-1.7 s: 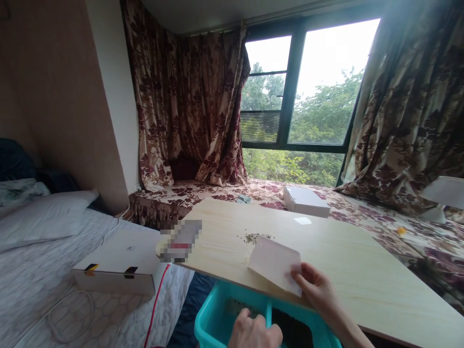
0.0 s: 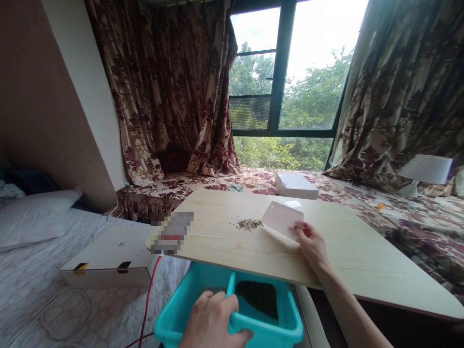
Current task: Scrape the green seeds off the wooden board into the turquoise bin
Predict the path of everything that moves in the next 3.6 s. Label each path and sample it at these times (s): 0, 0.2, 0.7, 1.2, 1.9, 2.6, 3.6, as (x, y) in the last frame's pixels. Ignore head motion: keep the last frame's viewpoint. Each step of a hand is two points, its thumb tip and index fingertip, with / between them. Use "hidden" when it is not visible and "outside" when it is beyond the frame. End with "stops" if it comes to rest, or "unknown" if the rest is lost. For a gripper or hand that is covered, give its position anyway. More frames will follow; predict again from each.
white plastic scraper: (283, 219) (282, 221) (278, 225) (279, 226) (283, 229) (281, 227) (279, 225)

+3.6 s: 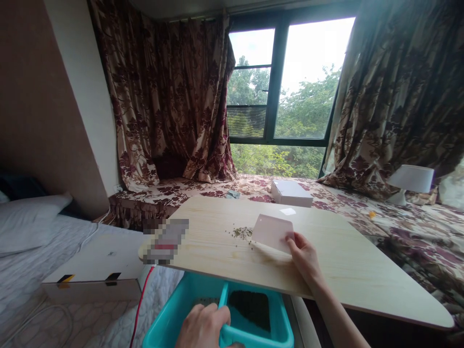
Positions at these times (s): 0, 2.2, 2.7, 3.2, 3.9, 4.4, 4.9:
white plastic scraper: (273, 233) (263, 252) (271, 233) (266, 234) (255, 236) (272, 244) (275, 237)
turquoise two-compartment bin: (221, 316) hidden hidden (215, 311) (211, 312) (219, 315) (236, 318)
right hand: (287, 236)/(284, 234) (278, 252)/(276, 254) (283, 235)/(281, 238) (280, 235)/(277, 237) (268, 238)/(266, 240) (289, 247)/(285, 248) (287, 242)/(285, 242)

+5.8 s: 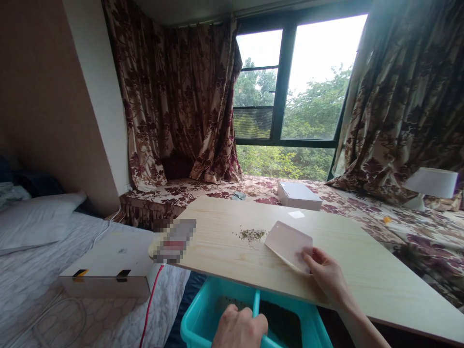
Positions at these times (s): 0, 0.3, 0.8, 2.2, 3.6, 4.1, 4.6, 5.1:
white plastic scraper: (289, 245) (268, 254) (266, 254) (246, 258) (285, 241) (284, 245) (273, 260) (281, 241)
turquoise two-compartment bin: (255, 321) (257, 322) (258, 321) (253, 323) (222, 324) stops
left hand: (252, 332)/(260, 339) (251, 329)/(263, 336) (266, 345)/(262, 334) outside/(260, 336) (231, 343)/(227, 338) stops
right hand: (301, 249)/(299, 247) (281, 257)/(279, 257) (279, 258)/(278, 258) (260, 261)/(260, 263) (299, 245)/(295, 242) (299, 249)/(295, 246) (290, 260)/(286, 261) (295, 244)/(291, 242)

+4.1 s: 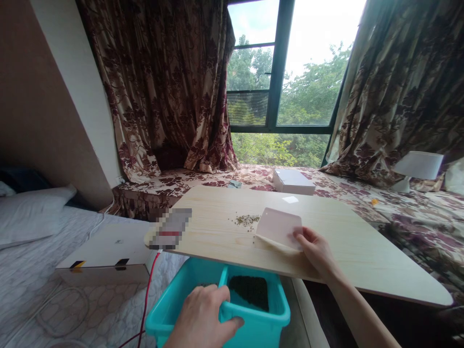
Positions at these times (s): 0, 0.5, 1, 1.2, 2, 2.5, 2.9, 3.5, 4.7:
white plastic scraper: (279, 228) (269, 243) (276, 224) (275, 224) (272, 224) (271, 221) (270, 221) (272, 224) (265, 244)
right hand: (294, 231)/(290, 229) (285, 242)/(282, 243) (290, 227)/(286, 225) (287, 226)/(284, 225) (285, 227)/(282, 224) (284, 224)/(280, 222) (284, 224)/(280, 223) (286, 226)/(282, 226) (284, 243)/(280, 242)

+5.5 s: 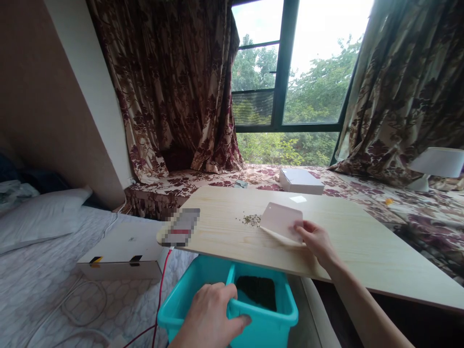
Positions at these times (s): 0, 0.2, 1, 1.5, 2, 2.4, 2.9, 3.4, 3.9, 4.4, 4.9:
white plastic scraper: (281, 221) (282, 221) (283, 223) (282, 221) (281, 219) (274, 219) (272, 219) (277, 227) (272, 221) (262, 243) (283, 216)
left hand: (239, 316)/(235, 308) (240, 316)/(235, 307) (239, 315)/(235, 308) (239, 316)/(235, 308) (238, 315)/(234, 303) (237, 317)/(234, 305) (237, 315)/(233, 305) (237, 311)/(232, 305) (232, 309)/(227, 303) (230, 307)/(225, 306) (242, 318)/(236, 311)
right hand: (295, 225)/(292, 223) (295, 225)/(292, 223) (296, 228)/(292, 226) (295, 225)/(290, 223) (292, 224)/(289, 222) (291, 223)/(287, 223) (285, 220)/(282, 222) (290, 229)/(288, 228) (283, 224)/(281, 224) (278, 242)/(275, 242) (295, 219)/(293, 218)

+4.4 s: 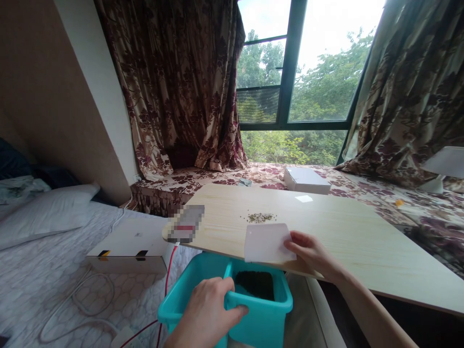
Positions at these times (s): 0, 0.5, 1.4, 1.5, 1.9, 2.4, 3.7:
white plastic scraper: (268, 243) (289, 215) (290, 219) (294, 222) (286, 223) (277, 225) (261, 239)
turquoise two-compartment bin: (226, 291) (239, 296) (239, 296) (246, 301) (266, 307) (266, 300) (264, 302)
left hand: (235, 305)/(230, 303) (248, 316)/(241, 309) (250, 319)/(244, 309) (257, 327)/(250, 314) (285, 342)/(271, 319) (283, 343)/(271, 319) (283, 335)/(269, 316)
right hand: (285, 241)/(281, 242) (302, 219)/(299, 217) (305, 223)/(301, 221) (307, 226)/(304, 223) (299, 228)/(295, 226) (292, 229)/(288, 229) (274, 240)/(273, 241)

